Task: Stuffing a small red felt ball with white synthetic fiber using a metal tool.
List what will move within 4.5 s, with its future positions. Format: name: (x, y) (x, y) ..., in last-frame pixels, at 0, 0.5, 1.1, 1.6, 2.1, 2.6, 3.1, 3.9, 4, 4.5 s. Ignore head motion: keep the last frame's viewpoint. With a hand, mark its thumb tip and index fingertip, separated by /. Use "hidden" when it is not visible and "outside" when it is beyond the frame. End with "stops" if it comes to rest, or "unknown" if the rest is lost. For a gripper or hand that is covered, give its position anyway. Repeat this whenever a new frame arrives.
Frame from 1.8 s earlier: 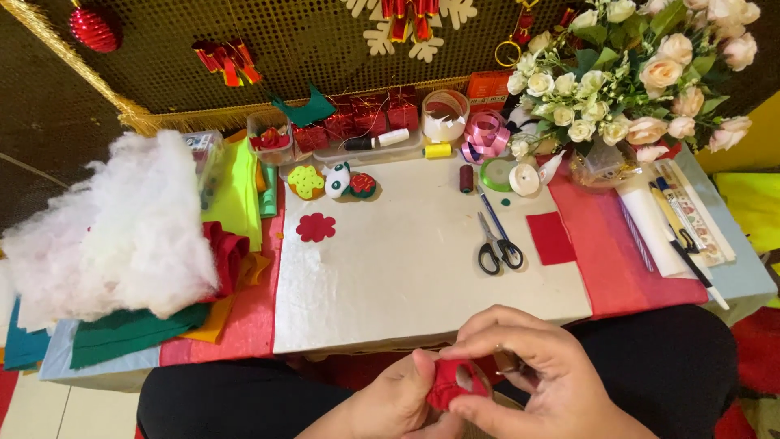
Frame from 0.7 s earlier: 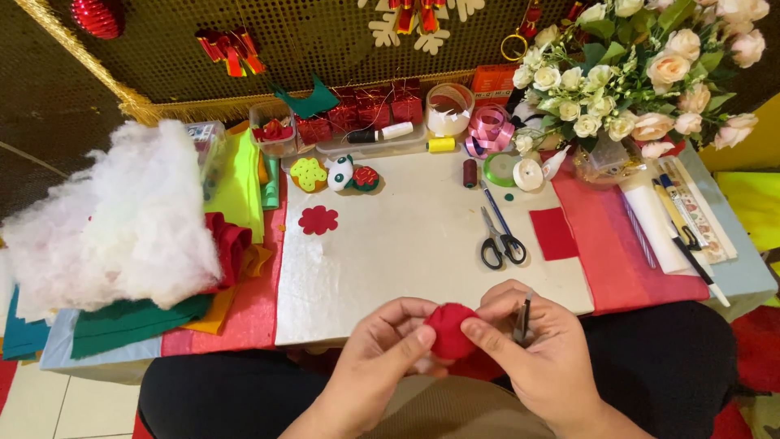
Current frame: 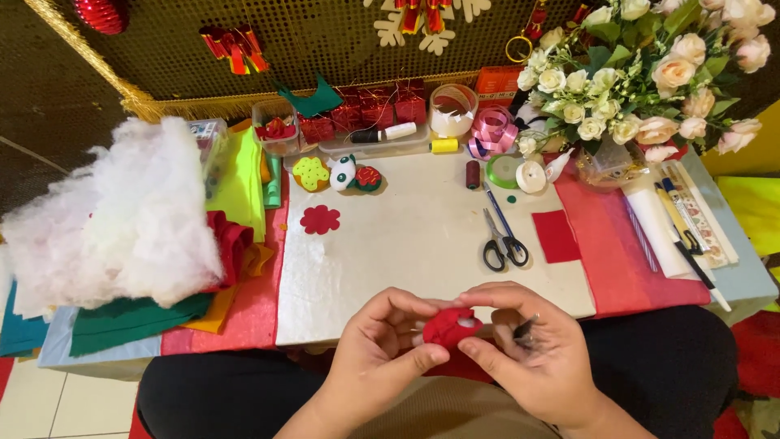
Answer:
small red felt ball: (451, 327) (450, 321) (457, 340) (457, 345) (465, 351) (453, 346) (458, 329) (450, 319) (446, 317) (465, 315)
metal tweezers: (524, 330) (606, 336) (572, 359) (520, 355) (499, 337) (487, 333) (499, 324) (499, 329) (501, 325) (508, 323)
left hand: (446, 353)/(436, 317) (443, 341)/(452, 300) (462, 362)/(461, 330) (459, 378)/(429, 302) (461, 368)/(450, 347) (449, 352)/(449, 334) (474, 382)/(431, 298) (440, 337)/(431, 304) (435, 334)/(421, 295) (441, 349)/(433, 323)
right hand: (459, 342)/(461, 300) (618, 341)/(559, 324) (559, 360)/(520, 349) (463, 385)/(458, 314) (456, 373)/(446, 341) (445, 365)/(445, 336) (459, 342)/(461, 320) (479, 301)/(465, 326) (488, 320)/(469, 301) (461, 338)/(469, 299)

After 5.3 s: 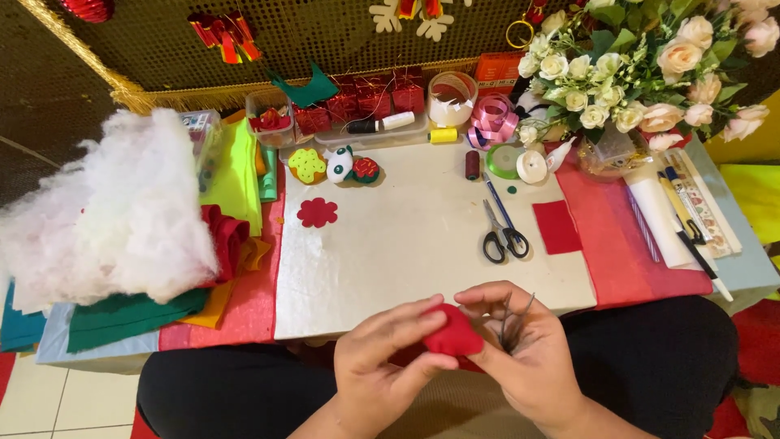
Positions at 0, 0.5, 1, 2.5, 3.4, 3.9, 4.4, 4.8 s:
small red felt ball: (455, 332) (458, 346) (459, 329) (462, 338) (448, 336) (459, 356) (450, 333) (436, 327)
metal tweezers: (511, 327) (511, 330) (498, 323) (498, 349) (528, 340) (548, 369) (504, 320) (483, 328)
left hand: (455, 362)/(440, 316) (458, 376)/(446, 331) (463, 347)/(451, 307) (437, 338)/(466, 327) (458, 372)/(431, 324) (464, 385)/(451, 339) (449, 365)/(444, 308) (421, 328)/(436, 298)
right hand: (460, 338)/(463, 302) (452, 346)/(459, 320) (464, 325)/(470, 319) (448, 365)/(465, 326) (477, 336)/(459, 302) (485, 360)/(472, 342) (471, 327)/(477, 327) (448, 332)/(461, 330)

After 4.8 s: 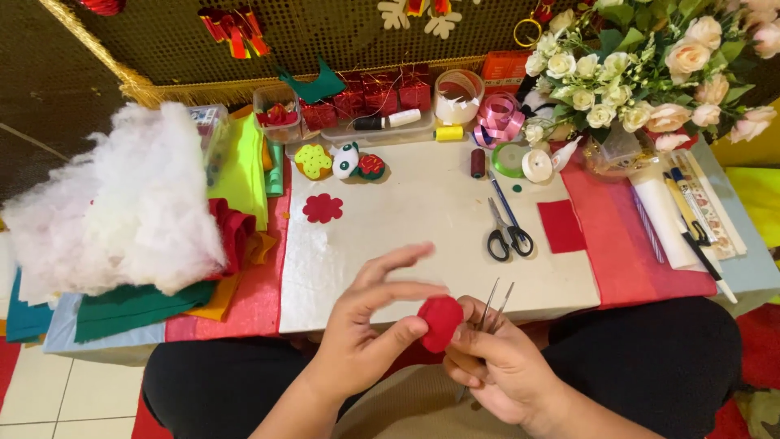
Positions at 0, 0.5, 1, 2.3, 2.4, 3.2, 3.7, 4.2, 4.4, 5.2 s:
small red felt ball: (440, 322) (436, 338) (431, 335) (415, 309) (419, 313) (382, 279) (373, 249) stops
metal tweezers: (486, 324) (481, 326) (483, 329) (505, 326) (512, 323) (495, 269) (429, 255) (393, 266) (381, 264) (336, 258)
large sheet of white fiber stuffing: (126, 209) (126, 209) (126, 209) (126, 209) (126, 209) (126, 209) (126, 209) (127, 197) (176, 208) (164, 212)
left hand: (426, 321)/(441, 292) (428, 342)/(458, 319) (411, 339)/(460, 325) (427, 334)/(409, 286) (429, 349)/(413, 280) (392, 297)/(376, 263) (383, 266)/(352, 221) (215, 272)/(214, 273) (290, 281)/(289, 272) (200, 261)/(220, 238)
right hand: (452, 327)/(464, 326) (441, 340)/(456, 335) (439, 343)/(461, 343) (455, 338)/(452, 330) (460, 337)/(456, 310) (467, 294)/(458, 281) (398, 269)/(414, 240) (359, 274)/(359, 267) (276, 237)/(281, 252) (316, 294)/(333, 286)

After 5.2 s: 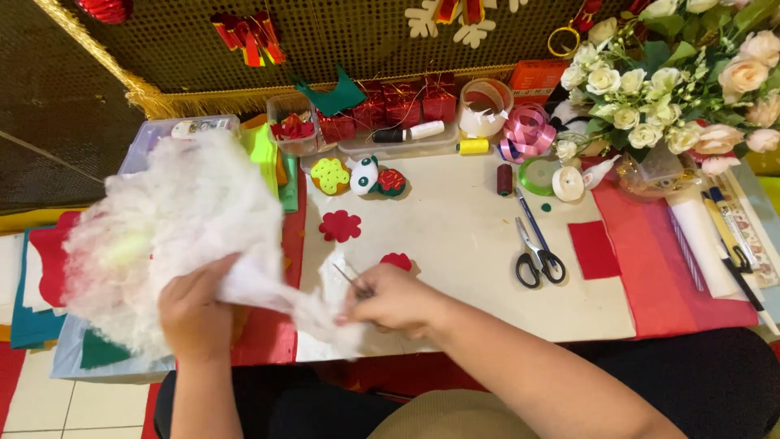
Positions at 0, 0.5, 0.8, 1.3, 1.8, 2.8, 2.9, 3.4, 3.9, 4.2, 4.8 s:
metal tweezers: (356, 283) hidden hidden hidden (519, 278) (500, 327) (510, 328) (520, 358) (525, 369) (518, 369) hidden
large sheet of white fiber stuffing: (177, 241) (188, 248) (180, 247) (170, 258) (189, 263) stops
small tuft of white fiber: (329, 324) (313, 324) (304, 324) (485, 242) (477, 325) (452, 314) (463, 340) (468, 371) (469, 362) (469, 350) (502, 315)
left hand: (212, 283)/(233, 260) (252, 281)/(257, 265) (243, 277)/(247, 270) (273, 313)/(198, 260) (446, 343)/(474, 330) (453, 334)/(435, 319) (456, 347)/(452, 339) (461, 363)/(476, 356) (457, 355)/(460, 349) (448, 342)/(461, 337) (413, 343)/(410, 260)
right hand: (336, 322)/(353, 314) (296, 283)/(318, 288) (284, 311)/(294, 298) (464, 261)/(462, 243) (485, 342)/(488, 312) (488, 335)/(484, 316) (492, 328)/(482, 316) (485, 355)/(482, 357) (485, 371)/(477, 365) (487, 381)/(477, 320) (525, 336)/(530, 327)

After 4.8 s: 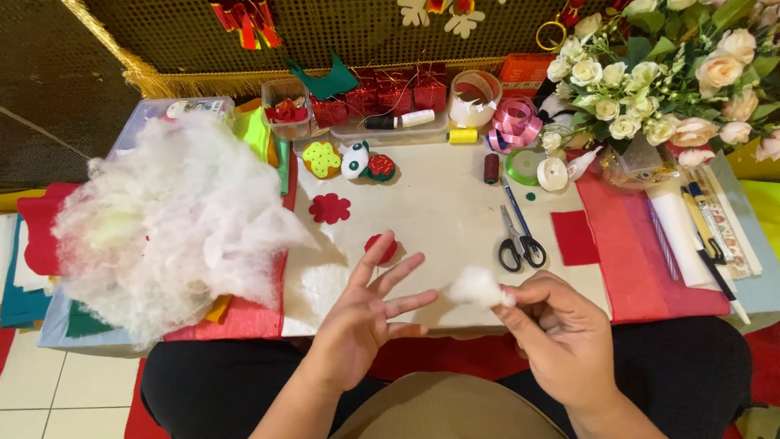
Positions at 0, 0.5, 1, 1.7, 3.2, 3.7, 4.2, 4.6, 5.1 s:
metal tweezers: hidden hidden (476, 324) (415, 346) (484, 329) (453, 325) (474, 329) (458, 324) (464, 324)
small tuft of white fiber: (478, 289) (439, 305) (428, 316) hidden (412, 324) (425, 309) (420, 308) (426, 311) (438, 313)
left hand: (391, 312)/(393, 235) (423, 338)/(417, 243) (419, 332)/(443, 311) (416, 332)/(423, 330) (407, 335)/(439, 320) (425, 312)/(448, 289) (416, 304)/(442, 286) (423, 305)/(448, 287) (434, 319)/(430, 317)
right hand: (499, 309)/(504, 300) (466, 322)/(461, 308) (461, 337)/(457, 301) (447, 362)/(427, 332) (507, 342)/(488, 323) (471, 334)/(461, 320) (492, 336)/(478, 317) (478, 331)/(473, 322) (480, 331)/(471, 317)

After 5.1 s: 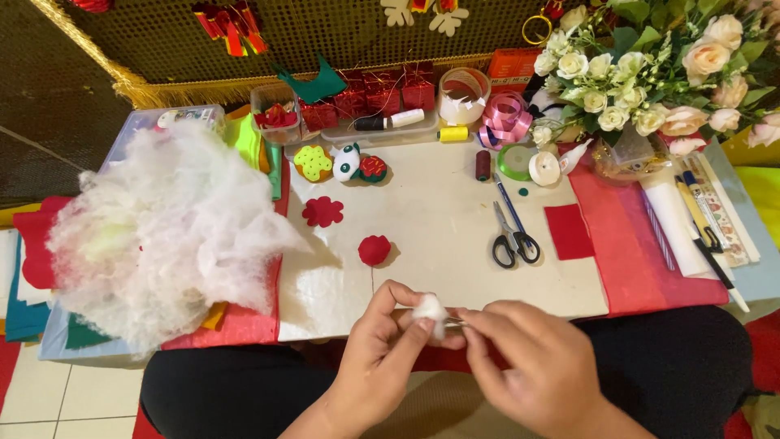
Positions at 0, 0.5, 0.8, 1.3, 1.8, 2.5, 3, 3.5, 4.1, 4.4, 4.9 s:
metal tweezers: (456, 322) (494, 325) (491, 319) (454, 323) (490, 330) (454, 327) (468, 335) (450, 326) (444, 347) (445, 338) (456, 334)
small tuft of white fiber: (430, 312) (432, 309) (437, 314) (428, 318) (407, 306) (435, 313) (405, 300) (420, 305) (424, 319) (425, 321) (434, 322)
left hand: (427, 319)/(423, 316) (419, 313)/(419, 318) (422, 317)/(431, 317) (420, 316)/(432, 303) (397, 303)/(390, 298) (420, 311)/(430, 298) (391, 293)/(397, 284) (410, 304)/(404, 304) (415, 312)/(406, 316) (415, 314)/(407, 318) (429, 324)/(416, 326)
right hand: (472, 329)/(462, 315) (498, 332)/(483, 323) (485, 323)/(477, 319) (464, 331)/(463, 319) (488, 338)/(476, 331) (466, 340)/(469, 328) (473, 343)/(464, 325) (455, 341)/(446, 325) (461, 355)/(445, 341) (455, 352)/(443, 340) (466, 344)/(458, 353)

